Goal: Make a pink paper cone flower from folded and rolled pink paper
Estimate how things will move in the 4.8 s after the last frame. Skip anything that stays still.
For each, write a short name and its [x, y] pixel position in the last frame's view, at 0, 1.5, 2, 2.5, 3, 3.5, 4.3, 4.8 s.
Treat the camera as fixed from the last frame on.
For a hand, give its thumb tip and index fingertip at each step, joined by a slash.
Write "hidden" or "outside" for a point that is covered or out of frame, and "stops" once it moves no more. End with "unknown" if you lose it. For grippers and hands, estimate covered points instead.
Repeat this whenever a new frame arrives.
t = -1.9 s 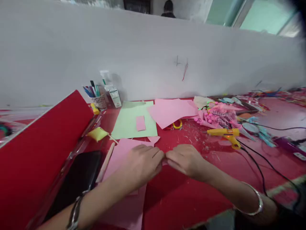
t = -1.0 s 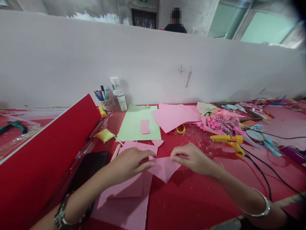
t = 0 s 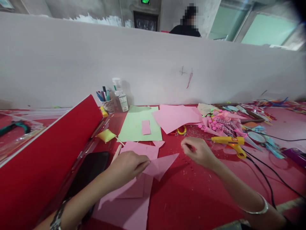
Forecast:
folded pink paper triangle: [161, 166] [153, 154] [161, 151] [162, 153] [159, 150] [157, 145] [161, 156] [164, 157]
left hand: [148, 162]/[141, 174] [156, 157]/[160, 143] [154, 153]/[157, 161] [151, 150]/[150, 160] [161, 160]/[162, 163] [156, 151]/[154, 165] [161, 161]/[162, 167] [161, 164]/[159, 169]
right hand: [183, 147]/[183, 152] [162, 150]/[161, 155] [170, 148]/[165, 142] [180, 160]/[166, 152] [170, 152]/[172, 159] [169, 153]/[167, 148] [164, 162]/[164, 168] [164, 163]/[163, 169]

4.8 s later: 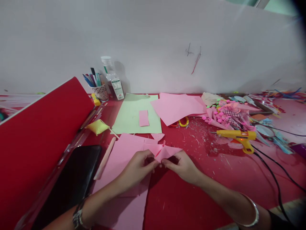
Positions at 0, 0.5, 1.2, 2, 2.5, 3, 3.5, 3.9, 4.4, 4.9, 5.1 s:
folded pink paper triangle: [164, 153] [162, 153] [158, 161] [156, 160] [154, 163] [161, 152] [165, 158] [166, 157] [166, 152] [164, 154] [164, 154]
left hand: [159, 161]/[157, 167] [161, 163]/[162, 167] [164, 166]/[166, 172] [163, 162]/[162, 174] [162, 160]/[156, 169] [160, 157]/[154, 173] [162, 161]/[156, 180] [160, 162]/[147, 175] [160, 159]/[161, 153] [158, 157]/[162, 149] [157, 154]/[161, 148]
right hand: [163, 160]/[162, 166] [163, 164]/[161, 165] [165, 165]/[166, 173] [163, 162]/[165, 159] [161, 168]/[165, 173] [167, 153]/[169, 161] [167, 156]/[173, 165] [167, 156]/[167, 158] [171, 154]/[166, 152] [172, 159]/[164, 151] [175, 159]/[164, 150]

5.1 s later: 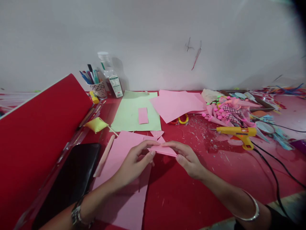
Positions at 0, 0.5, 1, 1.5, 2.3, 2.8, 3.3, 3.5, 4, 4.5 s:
left hand: [156, 151]/[161, 146] [154, 149]/[158, 147] [156, 153]/[157, 141] [162, 157]/[156, 167] [159, 154]/[154, 170] [155, 148]/[156, 168] [162, 160]/[163, 177] [164, 162]/[167, 178] [166, 167]/[160, 179] [163, 158]/[161, 176]
right hand: [174, 156]/[163, 147] [175, 159]/[162, 148] [168, 153]/[166, 153] [165, 155]/[166, 149] [166, 153]/[176, 160] [171, 151]/[166, 139] [167, 160]/[166, 161] [166, 156]/[169, 161] [166, 153]/[169, 156] [167, 153]/[168, 149]

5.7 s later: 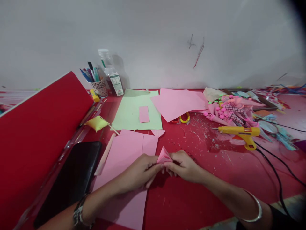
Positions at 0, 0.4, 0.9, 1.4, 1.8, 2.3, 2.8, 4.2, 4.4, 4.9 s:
folded pink paper triangle: [164, 157] [157, 162] [163, 157] [162, 155] [162, 162] [166, 141] [172, 129] stops
small pink paper sheet: [128, 158] [128, 158] [128, 158] [128, 158] [128, 158] [128, 158] [126, 159] [184, 167] [182, 163] [179, 162]
left hand: [164, 164]/[165, 176] [165, 163]/[157, 174] [163, 157]/[162, 170] [159, 154]/[153, 172] [162, 158]/[158, 169] [150, 147]/[151, 134] [124, 190]/[132, 153] [170, 187]/[175, 154] [169, 187]/[173, 151] [176, 175]/[173, 149]
right hand: [164, 165]/[166, 173] [162, 174]/[168, 181] [165, 156]/[161, 166] [166, 156]/[174, 168] [163, 163]/[176, 170] [173, 144]/[178, 157] [172, 145]/[168, 153] [198, 177]/[193, 177] [188, 165]/[188, 167] [178, 158]/[183, 160]

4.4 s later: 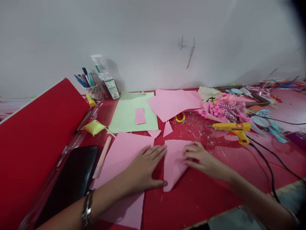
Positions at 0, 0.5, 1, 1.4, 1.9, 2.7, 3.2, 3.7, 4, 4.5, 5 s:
left hand: [166, 186]/[169, 150] [172, 174]/[169, 148] [172, 175]/[169, 148] [173, 177]/[169, 148] [171, 178]/[166, 148] [172, 181]/[171, 161] [169, 186]/[173, 162] [166, 189]/[172, 161] [164, 190]/[172, 161] [164, 190]/[172, 161] [163, 191]/[172, 158]
right hand: [183, 163]/[185, 165] [174, 157]/[180, 159] [173, 154]/[180, 158] [174, 153]/[179, 159] [173, 152]/[180, 158] [174, 152]/[179, 157] [174, 152]/[178, 157] [175, 152]/[177, 152] [179, 188]/[170, 183] [191, 171]/[182, 171] [201, 153]/[196, 150]

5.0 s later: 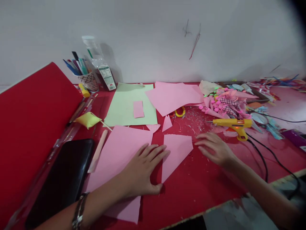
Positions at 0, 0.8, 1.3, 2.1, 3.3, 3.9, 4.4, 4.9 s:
small pink paper sheet: [175, 153] [169, 151] [168, 167] [169, 155] stops
left hand: [161, 186]/[171, 153] [157, 156]/[160, 155] [159, 165]/[169, 153] [162, 169]/[157, 171] [154, 175]/[165, 169] [145, 178]/[156, 172] [142, 178]/[155, 173] [139, 182]/[156, 171]
right hand: [200, 148]/[195, 145] [189, 162]/[180, 146] [181, 170]/[174, 166] [175, 165]/[178, 167] [173, 158]/[177, 160] [177, 166]/[159, 169] [203, 167]/[179, 166] [188, 161]/[179, 146]

